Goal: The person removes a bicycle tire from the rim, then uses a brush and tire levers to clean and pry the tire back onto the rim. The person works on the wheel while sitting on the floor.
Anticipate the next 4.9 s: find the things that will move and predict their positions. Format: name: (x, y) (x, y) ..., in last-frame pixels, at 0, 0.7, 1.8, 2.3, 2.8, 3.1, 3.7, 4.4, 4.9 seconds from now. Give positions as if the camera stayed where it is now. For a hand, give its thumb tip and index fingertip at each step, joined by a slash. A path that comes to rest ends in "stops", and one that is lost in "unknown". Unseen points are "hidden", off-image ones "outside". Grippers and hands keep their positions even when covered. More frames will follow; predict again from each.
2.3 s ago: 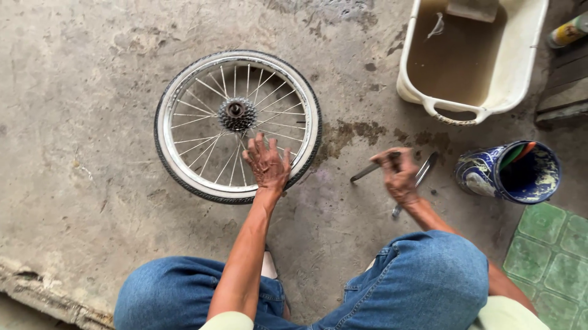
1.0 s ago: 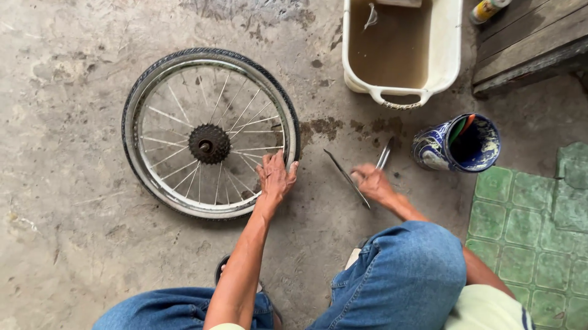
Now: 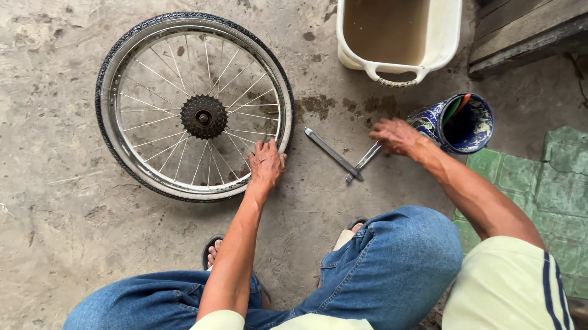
bicycle wheel with tire: (197, 110) (202, 109) (197, 107) (191, 114) (191, 126) (195, 133) (202, 125) (210, 124) (215, 119)
metal tire lever: (366, 159) (366, 159) (366, 159) (366, 159) (366, 159) (366, 159) (372, 174) (395, 63) (328, 150)
left hand: (287, 153)/(275, 136) (290, 154)/(277, 134) (291, 137)/(284, 130) (287, 163)/(270, 134) (273, 167)/(266, 136) (269, 177)/(263, 152) (279, 172)/(272, 145) (287, 164)/(277, 141) (290, 161)/(284, 152)
right hand: (379, 144)/(365, 135) (379, 160)/(357, 139) (506, 106)/(510, 100) outside (553, 107)/(566, 87) (380, 177)/(367, 155) (384, 177)/(379, 169) (409, 59)/(410, 57) (347, 160)/(348, 150)

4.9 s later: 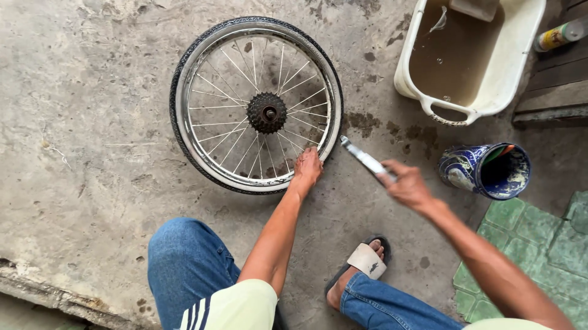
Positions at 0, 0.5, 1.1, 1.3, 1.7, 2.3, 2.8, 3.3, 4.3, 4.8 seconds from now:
metal tire lever: (369, 162) (346, 175) (345, 175) (344, 175) (344, 162) (286, 140) (278, 143) (291, 147) (289, 147) (272, 146)
metal tire lever: (358, 153) (358, 153) (358, 153) (358, 153) (358, 153) (358, 153) (358, 153) (360, 156) (448, 87) (386, 149)
left hand: (321, 162)/(316, 152) (322, 167)/(313, 153) (322, 168)/(313, 155) (322, 167)/(312, 154) (323, 166)/(315, 155) (322, 166)/(316, 148) (315, 168)/(311, 158) (312, 170)/(309, 160) (312, 176)/(306, 163) (319, 163)/(310, 151)
right hand: (380, 175)/(382, 164) (354, 187)/(355, 178) (351, 184)/(350, 175) (350, 183)/(350, 174) (347, 169)/(348, 160) (281, 144)/(280, 141) (274, 138)/(281, 137) (358, 149)/(367, 142) (459, 83)/(458, 78) (397, 159)/(399, 155)

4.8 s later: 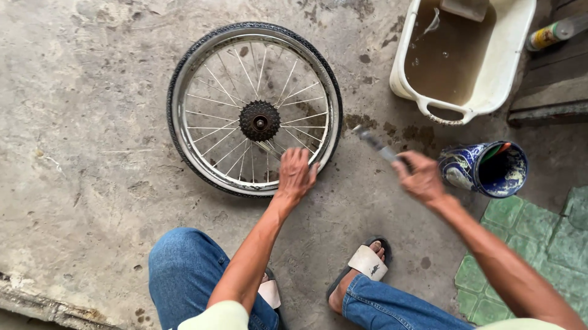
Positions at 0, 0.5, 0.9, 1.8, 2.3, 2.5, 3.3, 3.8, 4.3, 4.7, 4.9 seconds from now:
metal tire lever: (270, 150) (284, 149) (282, 154) (270, 154) (261, 156) (257, 155) (251, 141) stops
metal tire lever: (384, 151) (357, 164) (353, 168) (349, 174) (308, 134) (321, 137) (349, 170) (351, 178) (348, 181) stops
left hand: (318, 166)/(308, 155) (327, 157)/(319, 145) (325, 159)/(316, 147) (322, 167)/(316, 155) (322, 183)/(315, 156) (313, 185)/(310, 161) (313, 180)/(309, 161) (317, 171)/(313, 160) (320, 175)/(313, 169) stops
right hand: (395, 161)/(397, 157) (366, 175)/(370, 170) (363, 178)/(366, 173) (358, 189)/(355, 174) (305, 131)/(303, 125) (322, 96)/(327, 100) (375, 176)/(372, 175) (369, 186)/(373, 184) (357, 188)/(360, 188) (353, 187)/(354, 187) (352, 185)/(353, 185)

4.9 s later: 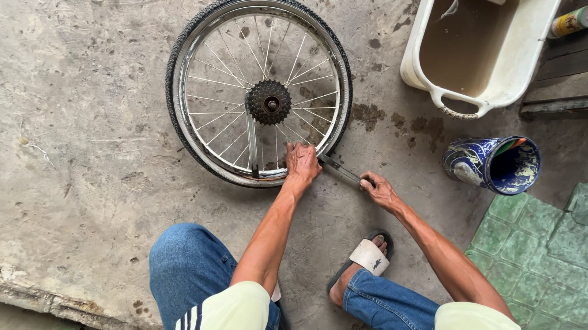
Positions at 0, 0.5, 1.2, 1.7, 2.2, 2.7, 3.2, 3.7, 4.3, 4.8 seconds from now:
bicycle wheel with tire: (261, 94) (264, 94) (277, 94) (289, 89) stops
metal tire lever: (348, 171) (352, 179) (333, 194) (330, 186) (337, 131) (387, 142) (376, 163) (371, 172) (366, 174) (366, 176)
left hand: (320, 166)/(313, 159) (318, 160)/(315, 157) (320, 161)/(317, 157) (318, 159)/(320, 159) (317, 177)/(319, 153) (312, 176)/(311, 160) (320, 171)/(319, 157) (332, 168)/(326, 149) (332, 162)/(326, 150) (333, 161)/(326, 156)
right hand: (354, 176)/(355, 176) (360, 202)/(357, 183) (338, 217)/(332, 199) (327, 204)/(329, 193) (343, 92)/(338, 111) (409, 122)/(398, 129) (406, 165)/(397, 159) (391, 181)/(389, 178) (375, 181)/(377, 181) (373, 191)/(373, 179)

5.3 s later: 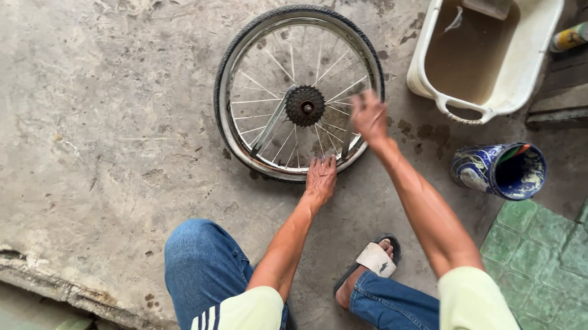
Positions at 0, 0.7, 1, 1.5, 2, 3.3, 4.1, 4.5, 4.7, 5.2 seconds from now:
bicycle wheel with tire: (300, 96) (297, 97) (296, 99) (300, 100) (303, 100) (306, 103) stops
metal tire lever: (351, 131) (392, 174) (405, 167) (388, 174) (381, 175) (426, 161) (412, 171) (412, 171) (408, 173) (414, 176)
left hand: (337, 181)/(332, 154) (348, 162)/(345, 147) (356, 155)/(345, 152) (353, 161)/(345, 156) (355, 174)/(348, 152) (366, 156)/(359, 146) (364, 162)/(357, 147) (362, 162)/(357, 144) (361, 162)/(356, 146) (365, 165)/(359, 149)
right hand: (354, 93)/(358, 95) (416, 187)/(411, 186) (422, 180)/(422, 175) (403, 183)/(402, 178) (385, 192)/(380, 174) (458, 176)/(446, 164) (438, 186)/(431, 175) (437, 185)/(429, 174) (433, 185)/(425, 174) (432, 190)/(428, 177)

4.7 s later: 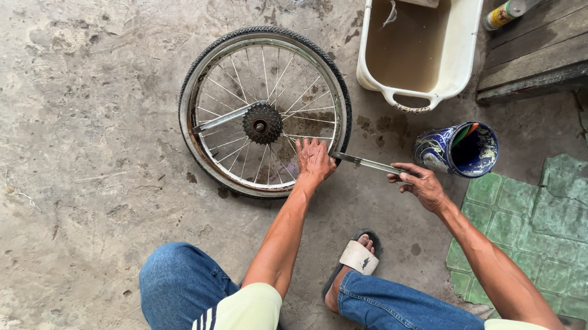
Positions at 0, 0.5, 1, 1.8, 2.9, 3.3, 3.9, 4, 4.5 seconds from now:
bicycle wheel with tire: (265, 115) (267, 116) (266, 115) (277, 115) stops
metal tire lever: (374, 165) (380, 167) (338, 143) (398, 146) (372, 183) (368, 186) (365, 192) (362, 190) (335, 144)
left hand: (330, 162)/(322, 147) (333, 164)/(326, 149) (333, 181)/(328, 152) (329, 176)/(322, 162) (324, 177)/(320, 175) (329, 181)/(322, 173) (324, 178)/(323, 171) (324, 181)/(323, 169) (309, 192)/(313, 170)
right hand: (399, 173)/(391, 164) (398, 178)/(393, 166) (326, 144)/(328, 137) (418, 136)/(407, 138) (392, 188)/(384, 180) (389, 190)/(380, 184) (380, 200)/(374, 190) (373, 203)/(368, 190) (335, 111)/(340, 124)

